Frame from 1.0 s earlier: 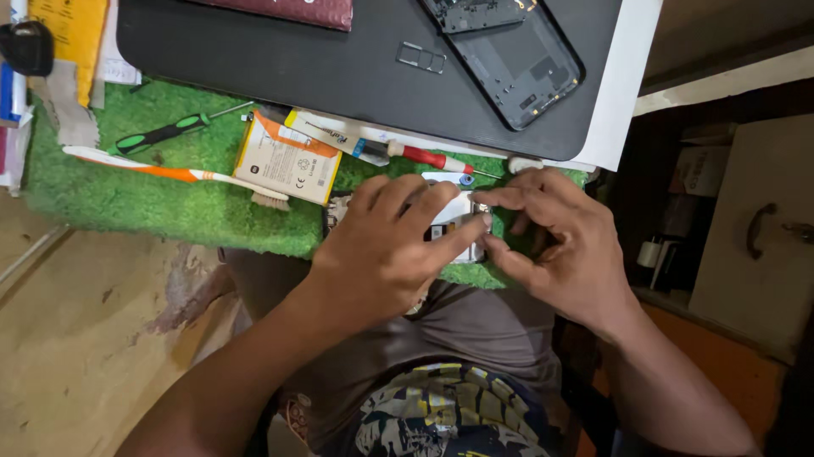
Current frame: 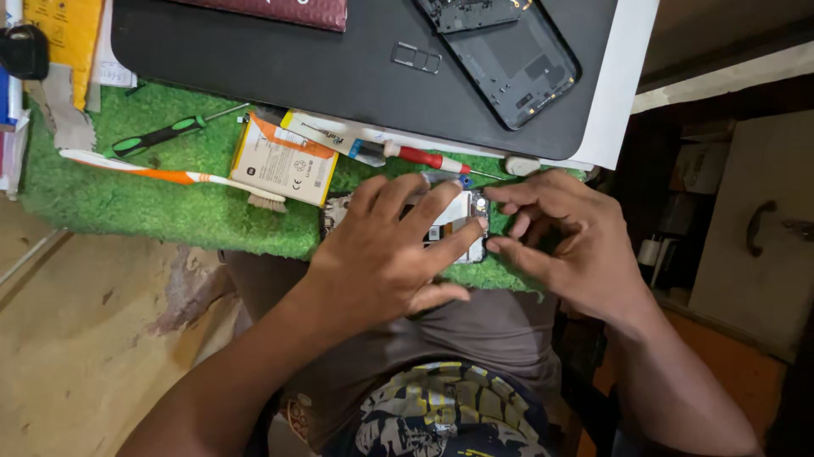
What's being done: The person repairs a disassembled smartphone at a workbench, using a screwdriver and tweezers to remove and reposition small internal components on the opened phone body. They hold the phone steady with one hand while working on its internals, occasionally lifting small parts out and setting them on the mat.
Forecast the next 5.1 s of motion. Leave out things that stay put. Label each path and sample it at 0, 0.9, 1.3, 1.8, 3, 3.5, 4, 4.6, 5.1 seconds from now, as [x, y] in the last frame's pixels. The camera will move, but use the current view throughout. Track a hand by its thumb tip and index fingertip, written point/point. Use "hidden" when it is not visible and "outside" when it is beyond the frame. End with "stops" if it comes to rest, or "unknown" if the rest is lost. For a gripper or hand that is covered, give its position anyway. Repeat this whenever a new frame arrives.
opened smartphone body with black frame and silver interior: [406, 228] [432, 242] [408, 253] [402, 248] [415, 211] [413, 213] [412, 213] [409, 216] [409, 219]
left hand: [458, 294]/[473, 224] [461, 308]/[501, 263] [448, 321]/[473, 282] [438, 324]/[455, 272] [465, 259]/[472, 222] [464, 231]/[472, 198] [479, 219]/[484, 191] [454, 231]/[475, 205] [455, 241]/[477, 206]
right hand: [496, 251]/[491, 196] [513, 253]/[527, 227] [487, 279]/[506, 256] [477, 282]/[496, 256] [493, 239]/[494, 175] [485, 233]/[488, 177] [498, 231]/[502, 176] [488, 238]/[492, 184] [488, 240]/[495, 189]

